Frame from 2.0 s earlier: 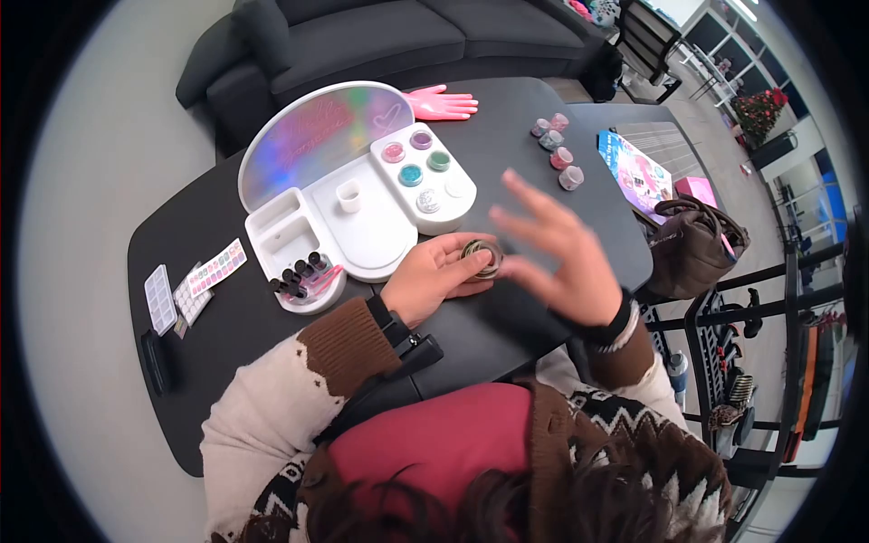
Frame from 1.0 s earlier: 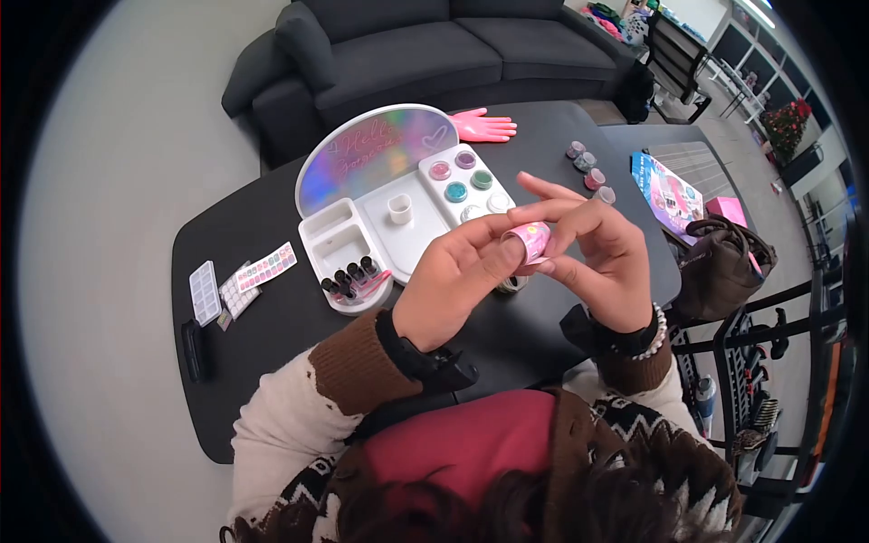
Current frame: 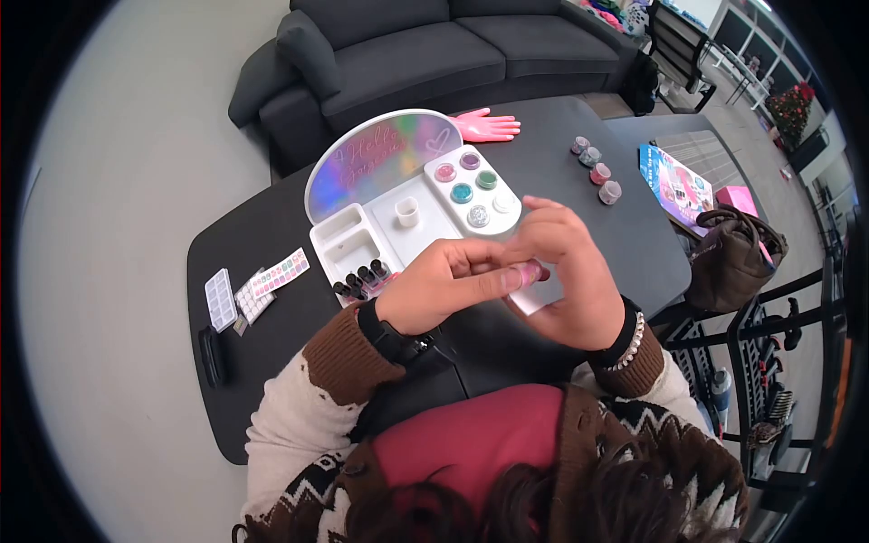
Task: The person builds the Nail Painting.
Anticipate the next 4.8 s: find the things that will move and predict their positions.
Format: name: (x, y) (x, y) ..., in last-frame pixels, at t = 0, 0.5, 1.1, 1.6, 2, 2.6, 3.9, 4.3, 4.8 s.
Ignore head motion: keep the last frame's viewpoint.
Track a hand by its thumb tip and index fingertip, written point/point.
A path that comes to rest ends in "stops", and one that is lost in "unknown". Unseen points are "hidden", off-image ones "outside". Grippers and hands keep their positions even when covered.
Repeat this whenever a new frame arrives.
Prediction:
green patterned foil roll: hidden hidden (514, 271) (516, 269) (517, 270) (387, 216) (349, 262) stops
light pink foil roll: (531, 276) (514, 283) (522, 269) (519, 271) (517, 274) hidden hidden hidden hidden
white patterned foil roll: (610, 193) (610, 193) (610, 193) (610, 193) (610, 193) (610, 193) (515, 215) (476, 233) (485, 229)
left hand: (519, 275)/(535, 257) (508, 276)/(522, 262) (509, 307)/(515, 280) (504, 299)/(506, 280) (503, 301)/(507, 276) (388, 235)/(372, 185) (486, 247)/(486, 213) (472, 229)/(471, 217) (479, 236)/(475, 215)
right hand: (502, 290)/(499, 244) (525, 292)/(530, 272) (534, 268)/(526, 255) (528, 280)/(520, 267) (537, 281)/(534, 269) (524, 264)/(519, 230) (536, 235)/(541, 221) (508, 250)/(502, 237) (512, 253)/(510, 240)

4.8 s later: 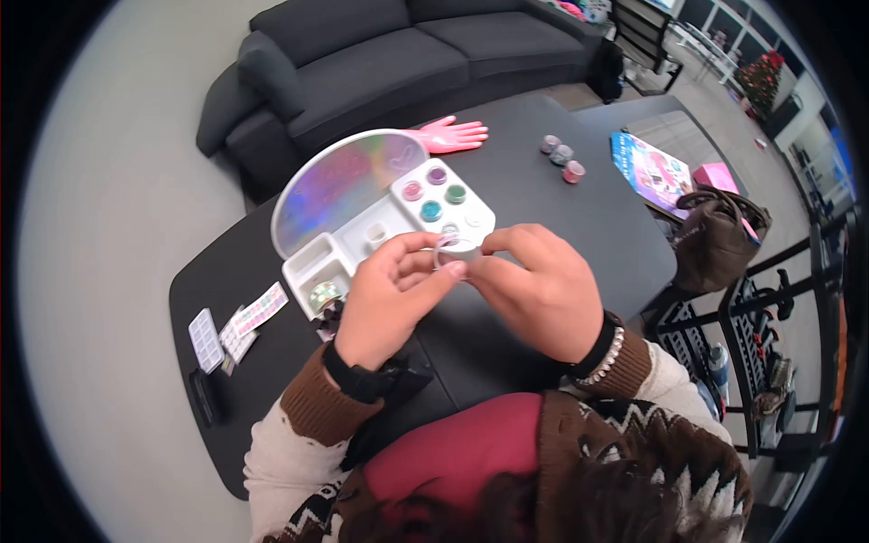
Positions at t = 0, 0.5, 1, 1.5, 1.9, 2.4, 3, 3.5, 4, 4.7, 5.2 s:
white patterned foil roll: (455, 252) (460, 250) (456, 249) (453, 256) (453, 256) (460, 264) (467, 275) (445, 278) (448, 279) (448, 248) (446, 249)
coral pink foil roll: (573, 172) (574, 169) (469, 262) (474, 261) (473, 265) (465, 266) (471, 276) (450, 284) (454, 282) hidden hidden
blue patterned foil roll: (561, 156) (561, 156) (561, 156) (561, 156) (561, 156) (561, 156) (561, 156) (561, 156) (561, 156) (560, 152) (483, 239)
left hand: (450, 260)/(445, 237) (441, 247)/(443, 233) (444, 254)/(448, 236) (445, 254)/(449, 238) (450, 262)/(448, 241) (456, 272)/(454, 241) (459, 287)/(450, 242) (439, 271)/(407, 221) (447, 287)/(424, 218) (440, 255)/(421, 212) (441, 255)/(433, 225)
right hand: (486, 275)/(481, 263) (572, 168)/(585, 153) (481, 273)/(477, 241) (487, 269)/(490, 247) (486, 271)/(489, 256) (476, 274)/(484, 232) (479, 268)/(484, 213) (459, 300)/(462, 247) (464, 276)/(471, 227) (555, 154)/(572, 142) (484, 254)/(476, 224)

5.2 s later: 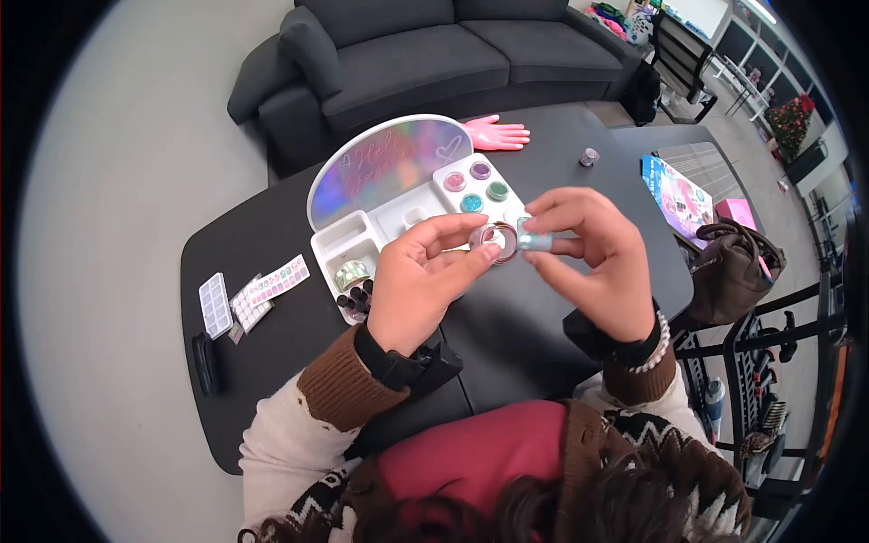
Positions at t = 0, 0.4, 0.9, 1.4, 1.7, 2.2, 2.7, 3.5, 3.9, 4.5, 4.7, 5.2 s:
white patterned foil roll: (494, 242) (481, 237) (477, 239) (477, 240) (476, 242) (481, 241) (486, 237) (490, 240) (497, 243) (501, 265) (497, 259) (500, 308)
blue patterned foil roll: (534, 236) (505, 240) (496, 236) (493, 245) (497, 252) (503, 259) (502, 258) (505, 272) (512, 272) hidden hidden hidden
left hand: (489, 247)/(482, 216) (484, 244)/(478, 213) (476, 239)/(472, 217) (477, 241)/(470, 218) (481, 243)/(469, 218) (479, 243)/(469, 216) (481, 247)/(467, 209) (484, 254)/(460, 208) (489, 255)/(469, 211) (498, 258)/(483, 224) (497, 255)/(482, 224) (507, 305)/(497, 284)
right hand: (535, 251)/(533, 220) (511, 255)/(512, 231) (508, 253)/(504, 237) (510, 261)/(502, 247) (510, 264)/(504, 249) (510, 267)/(499, 226) (507, 268)/(535, 213) (514, 288)/(538, 264) (525, 266)/(538, 250) (529, 237)/(542, 208) (591, 148)/(596, 134) (578, 157)/(573, 143)

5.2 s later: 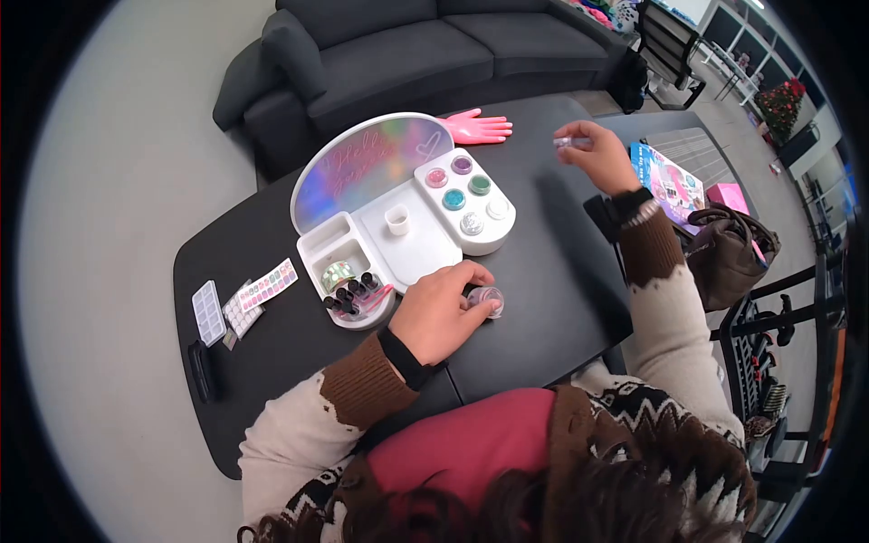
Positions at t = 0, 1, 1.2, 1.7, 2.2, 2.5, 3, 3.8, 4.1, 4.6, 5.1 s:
white patterned foil roll: (486, 303) (478, 313) (476, 309) (472, 300) (469, 294) (468, 296) (466, 295) (336, 229) (339, 255) (337, 262) (355, 266)
purple patterned foil roll: (572, 143) (481, 262) (502, 282) (489, 306) (480, 291) (476, 297) hidden hidden hidden hidden hidden
left hand: (492, 299)/(482, 279) (490, 282)/(475, 237) (494, 300)/(486, 253) (486, 316)/(484, 287) (452, 322)/(462, 302) (449, 326)/(457, 306) (451, 330)/(457, 308) (318, 266)/(316, 251) (324, 264)/(318, 247) (324, 279)/(317, 262) (304, 271)/(294, 262)
right hand: (561, 147)/(555, 134) (548, 254)/(571, 222) (528, 280)/(556, 249) (496, 310)/(474, 299) (486, 295)/(484, 285) (482, 300)/(482, 293) (478, 308)/(485, 291) (350, 222)/(348, 222) (344, 247)/(344, 236) (350, 260)/(342, 244) (360, 262)/(352, 253)

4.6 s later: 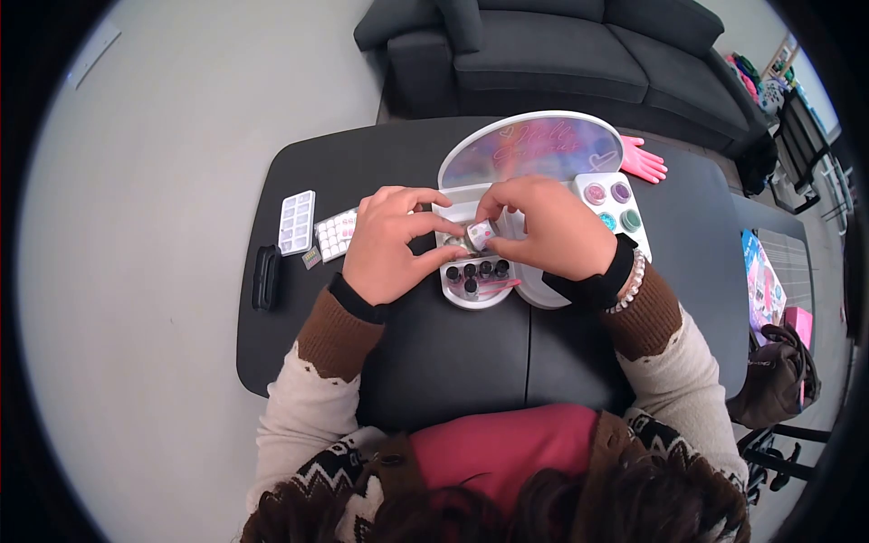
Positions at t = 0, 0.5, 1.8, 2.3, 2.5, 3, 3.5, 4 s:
clear plastic compartment box: (296, 223) (296, 223) (301, 205) (380, 141) (442, 160) (480, 168) (487, 178) (487, 178)
left hand: (454, 246)/(456, 226) (435, 229)/(429, 216) (311, 191)/(281, 174) (374, 121)/(349, 99) (446, 149)/(417, 116) (461, 161)/(448, 140) (427, 154)/(410, 123) (335, 232)/(335, 195)
right hand: (495, 241)/(492, 221) (499, 245)/(493, 232) (663, 205)/(646, 195) (672, 204)/(661, 193) stops

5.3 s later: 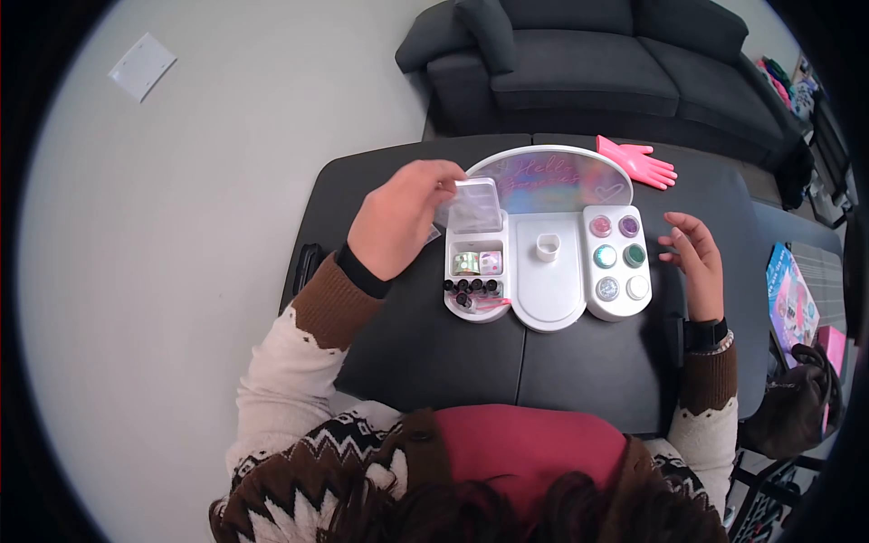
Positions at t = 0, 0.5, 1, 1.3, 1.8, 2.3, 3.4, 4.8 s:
colorful nail sticker sheet: (433, 233) (433, 233) (433, 233) (433, 233) (425, 229) (470, 222) stops
small gray packet: (344, 255) (344, 255) (344, 255) (344, 255) (344, 255) (344, 255) (355, 276) (466, 230)
left hand: (436, 186)/(454, 171) (478, 197)/(489, 193) (450, 222)/(463, 210) (412, 217)/(415, 202) (416, 224)/(422, 222) (465, 223)/(456, 210) (349, 266)/(345, 266) (464, 231)/(457, 226)
right hand: (676, 227)/(669, 213) (673, 230)/(666, 216) (672, 230)/(664, 217) (672, 231)/(665, 217) (670, 231)/(663, 218) (668, 233)/(661, 219) (667, 235)/(660, 222) (645, 184)/(639, 139)

